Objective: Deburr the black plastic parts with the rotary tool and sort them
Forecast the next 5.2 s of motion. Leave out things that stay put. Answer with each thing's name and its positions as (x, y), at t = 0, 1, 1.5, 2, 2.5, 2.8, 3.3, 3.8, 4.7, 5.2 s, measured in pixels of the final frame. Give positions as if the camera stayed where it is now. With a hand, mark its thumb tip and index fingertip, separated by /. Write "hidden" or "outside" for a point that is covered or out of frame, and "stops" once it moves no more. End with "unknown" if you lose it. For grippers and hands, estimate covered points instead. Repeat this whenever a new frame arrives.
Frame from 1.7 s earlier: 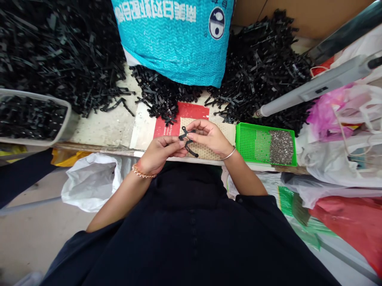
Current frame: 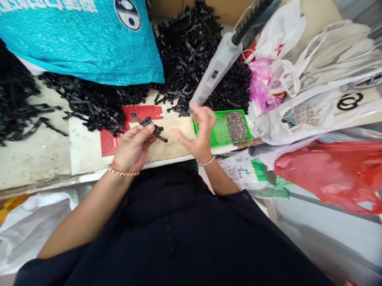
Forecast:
grey corded rotary tool: (215, 71) (248, 99) (244, 98) (243, 98) (266, 95) (228, 81) (222, 83) (221, 86) (225, 83) (249, 98)
black plastic hinged assembly: (149, 127) (184, 130) stops
left hand: (157, 126)/(149, 132) (193, 129)/(185, 130) (193, 129)/(184, 131) (193, 130)/(185, 131) (194, 130)/(186, 131) (194, 131)/(185, 132) (194, 131)/(185, 131) (195, 132)/(185, 131) (193, 131)/(184, 131) (192, 129)/(184, 131)
right hand: (173, 127)/(190, 102) (229, 97)/(222, 92) (227, 98)/(222, 96) (224, 99)/(221, 99) (245, 89)/(235, 85) (209, 77)/(203, 81) (201, 80)/(195, 84) (198, 84)/(195, 87) (200, 86)/(199, 85) (231, 95)/(230, 97)

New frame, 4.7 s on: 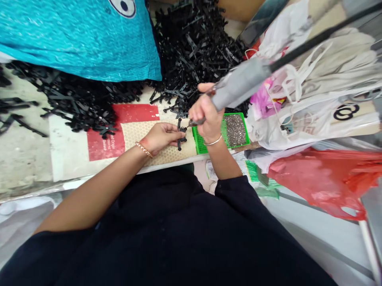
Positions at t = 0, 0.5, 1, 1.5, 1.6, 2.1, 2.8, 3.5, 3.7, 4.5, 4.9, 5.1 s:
grey corded rotary tool: (232, 91) (251, 104) (248, 105) (248, 105) (247, 105) (259, 108) (228, 104) (228, 105) (227, 105) (231, 106) (228, 106) (228, 106)
right hand: (204, 92)/(202, 88) (235, 101)/(232, 101) (231, 102)/(230, 103) (228, 103)/(228, 104) (227, 103)/(228, 105) (239, 103)/(229, 100) (204, 104)/(199, 103) (203, 105)/(199, 104) (199, 107)/(197, 105) (201, 109)/(197, 103) (200, 109)/(197, 106) (198, 108)/(194, 105)

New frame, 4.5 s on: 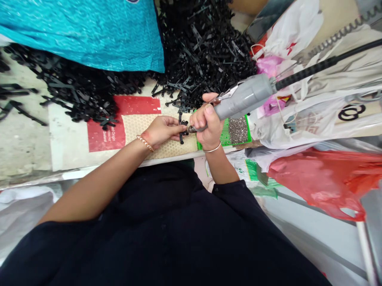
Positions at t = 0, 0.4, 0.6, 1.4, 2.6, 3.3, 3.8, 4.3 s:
grey corded rotary tool: (234, 102) (231, 102) (231, 102) (230, 101) (240, 99) (281, 70) (281, 70) (268, 86)
left hand: (192, 128)/(182, 130) (193, 128)/(183, 129) (193, 128)/(183, 129) (193, 128)/(184, 129) (192, 130)/(183, 130) (177, 128)/(176, 133) (176, 137)/(183, 125) (194, 130)/(183, 128)
right hand: (204, 102)/(199, 97) (203, 102)/(199, 99) (201, 101)/(197, 99) (199, 105)/(193, 97) (200, 123)/(221, 95) (155, 147)/(139, 133) (155, 155)/(142, 137) unknown

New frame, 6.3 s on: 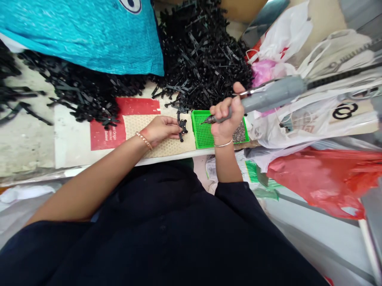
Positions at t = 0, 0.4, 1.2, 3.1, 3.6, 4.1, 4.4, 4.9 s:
grey corded rotary tool: (260, 100) (226, 94) (224, 97) (213, 116) (211, 116) (209, 116) (220, 119) (205, 116)
right hand: (239, 93)/(225, 86) (200, 89)/(193, 89) (198, 94)/(191, 92) (188, 121)/(191, 108) unknown

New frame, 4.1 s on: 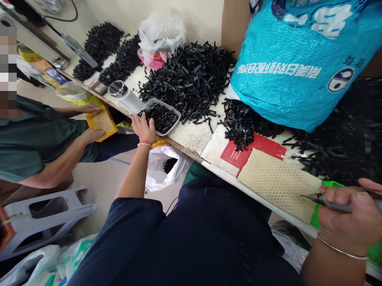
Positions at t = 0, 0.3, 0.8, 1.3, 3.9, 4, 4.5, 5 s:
grey corded rotary tool: (367, 207) outside (352, 199) (337, 188) hidden hidden hidden hidden
black plastic arm piece: hidden hidden hidden hidden hidden (341, 157) (291, 155) (269, 159)
left hand: (151, 120)/(142, 113) (151, 119)/(139, 111) (148, 124)/(147, 120) (150, 123)/(154, 117) (208, 135)/(213, 136) (207, 136)/(210, 139) (238, 135)/(236, 139) (276, 165)/(265, 166)
right hand: (354, 200)/(363, 186) (359, 213)/(371, 202) (345, 190)/(355, 178) (336, 183)/(346, 172) unknown

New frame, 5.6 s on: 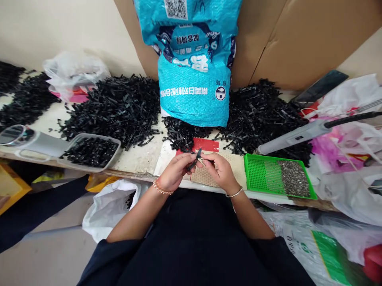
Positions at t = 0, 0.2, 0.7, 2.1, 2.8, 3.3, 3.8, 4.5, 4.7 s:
black plastic arm piece: (198, 159) (199, 159) (175, 159) (177, 149) (188, 155) (186, 155) (190, 162) (189, 165) (191, 172)
black plastic link piece: hidden hidden hidden (186, 130) (187, 143) (185, 146) (186, 150) stops
left hand: (200, 156)/(199, 163) (196, 155)/(195, 162) (172, 157)/(172, 167) (177, 147)/(179, 152) (184, 149)/(186, 158) (180, 153)/(183, 154) (183, 157)/(184, 159) (186, 161)/(187, 163) (187, 163)/(190, 168)
right hand: (204, 162)/(199, 159) (201, 163)/(196, 158) (191, 144)/(189, 143) (184, 129)/(189, 128) (188, 143)/(187, 138) (187, 149)/(188, 145) (186, 149)/(189, 141) (191, 154)/(190, 148) (191, 152)/(189, 146)

